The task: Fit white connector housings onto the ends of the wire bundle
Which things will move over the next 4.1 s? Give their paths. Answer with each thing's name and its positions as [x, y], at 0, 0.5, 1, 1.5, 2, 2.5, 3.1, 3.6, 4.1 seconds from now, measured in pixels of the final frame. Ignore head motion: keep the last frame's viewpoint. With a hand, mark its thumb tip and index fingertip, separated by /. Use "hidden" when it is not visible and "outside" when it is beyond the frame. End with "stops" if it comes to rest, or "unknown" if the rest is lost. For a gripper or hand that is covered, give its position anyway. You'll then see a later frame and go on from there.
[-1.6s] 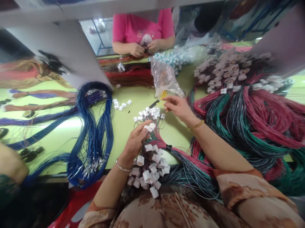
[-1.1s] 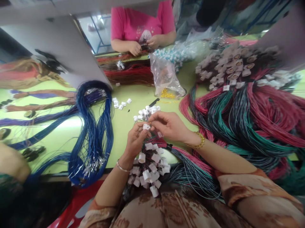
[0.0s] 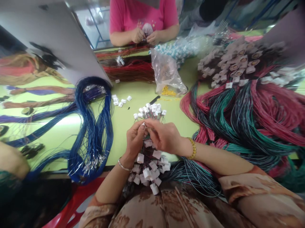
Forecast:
wire bundle with white connector housings: [149, 114] [149, 116] [147, 114] [142, 115] [142, 114] [137, 120] [135, 123] stops
left hand: [145, 125]/[148, 122] [168, 154]/[165, 159] [140, 128]/[137, 128] [151, 120]/[148, 120] [151, 124]/[148, 120] [147, 126]/[147, 122] [150, 130]/[149, 122] [149, 125]/[145, 120] [152, 126]/[147, 120]
right hand: [149, 132]/[142, 126] [147, 129]/[164, 131] [153, 128]/[154, 125] [149, 134]/[147, 128] [147, 138]/[144, 131] [162, 104]/[161, 106] [157, 107]/[156, 108] [156, 116]/[155, 115] [156, 120]/[153, 122]

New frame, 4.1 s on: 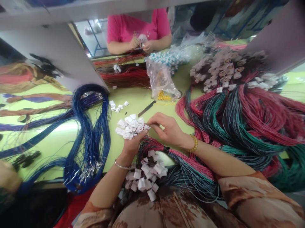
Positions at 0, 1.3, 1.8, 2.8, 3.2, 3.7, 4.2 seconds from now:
right hand: [152, 125]/[148, 127] [169, 107]/[166, 106] [175, 105]/[173, 106] [152, 121]/[149, 119] [149, 123]/[148, 121] [152, 124]/[148, 126] [151, 126]/[150, 130]

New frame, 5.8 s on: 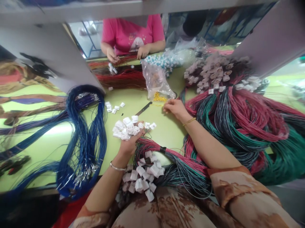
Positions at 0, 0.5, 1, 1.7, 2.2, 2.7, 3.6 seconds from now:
right hand: [164, 107]/[165, 107] [154, 111]/[155, 110] [148, 118]/[148, 118] [147, 127]/[145, 131] [142, 127]/[139, 128] [170, 105]/[167, 104] [166, 107]/[166, 108]

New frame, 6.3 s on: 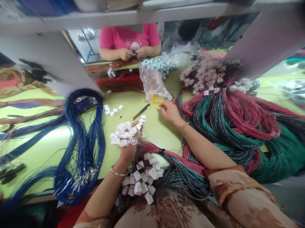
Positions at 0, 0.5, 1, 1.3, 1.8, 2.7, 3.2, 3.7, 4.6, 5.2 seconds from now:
wire bundle with white connector housings: [127, 134] [126, 131] [126, 131] [126, 131] [127, 132] [129, 135] [132, 134] [133, 132] [129, 131] [126, 131]
left hand: [140, 130]/[138, 132] [137, 128]/[140, 127] [141, 131]/[137, 128] [141, 130]/[140, 129] [143, 132]/[141, 129] [143, 134]/[140, 136] [147, 138]/[139, 128] [139, 133]/[141, 129] [141, 132]/[137, 127] [138, 131]/[136, 128]
right hand: [159, 111]/[156, 110] [163, 110]/[162, 111] [147, 118]/[148, 118] [144, 125]/[143, 125] [145, 127]/[146, 128] [141, 132]/[135, 130] [150, 135]/[149, 137] [160, 110]/[158, 111] [155, 112]/[156, 111] [145, 128]/[142, 131]

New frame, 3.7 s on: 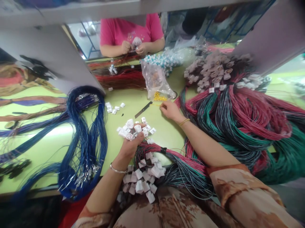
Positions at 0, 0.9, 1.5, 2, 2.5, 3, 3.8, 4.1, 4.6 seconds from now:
wire bundle with white connector housings: [134, 130] [131, 129] [128, 129] [128, 129] [128, 130] [127, 131] [129, 130] stops
left hand: [141, 132]/[143, 127] [143, 130]/[139, 125] [140, 129]/[137, 126] [142, 129]/[137, 124] [140, 128]/[137, 124] [139, 127]/[135, 125] [143, 128]/[141, 125] stops
right hand: [162, 108]/[160, 109] [157, 110]/[158, 108] [147, 126]/[143, 129] [145, 129]/[143, 133] [146, 127]/[144, 127] [144, 133]/[134, 129] [165, 106]/[164, 106] [168, 106]/[167, 106] [167, 108]/[166, 108]

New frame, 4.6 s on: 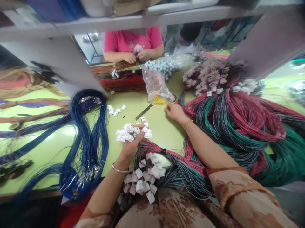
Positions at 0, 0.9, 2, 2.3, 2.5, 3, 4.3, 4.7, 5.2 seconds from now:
right hand: [167, 110]/[166, 111] [148, 124]/[146, 126] [153, 116]/[149, 116] [166, 108]/[164, 107] [166, 108]/[164, 108] [148, 120]/[145, 119] [147, 127]/[150, 126] [145, 126]/[150, 126] [144, 131]/[137, 127]

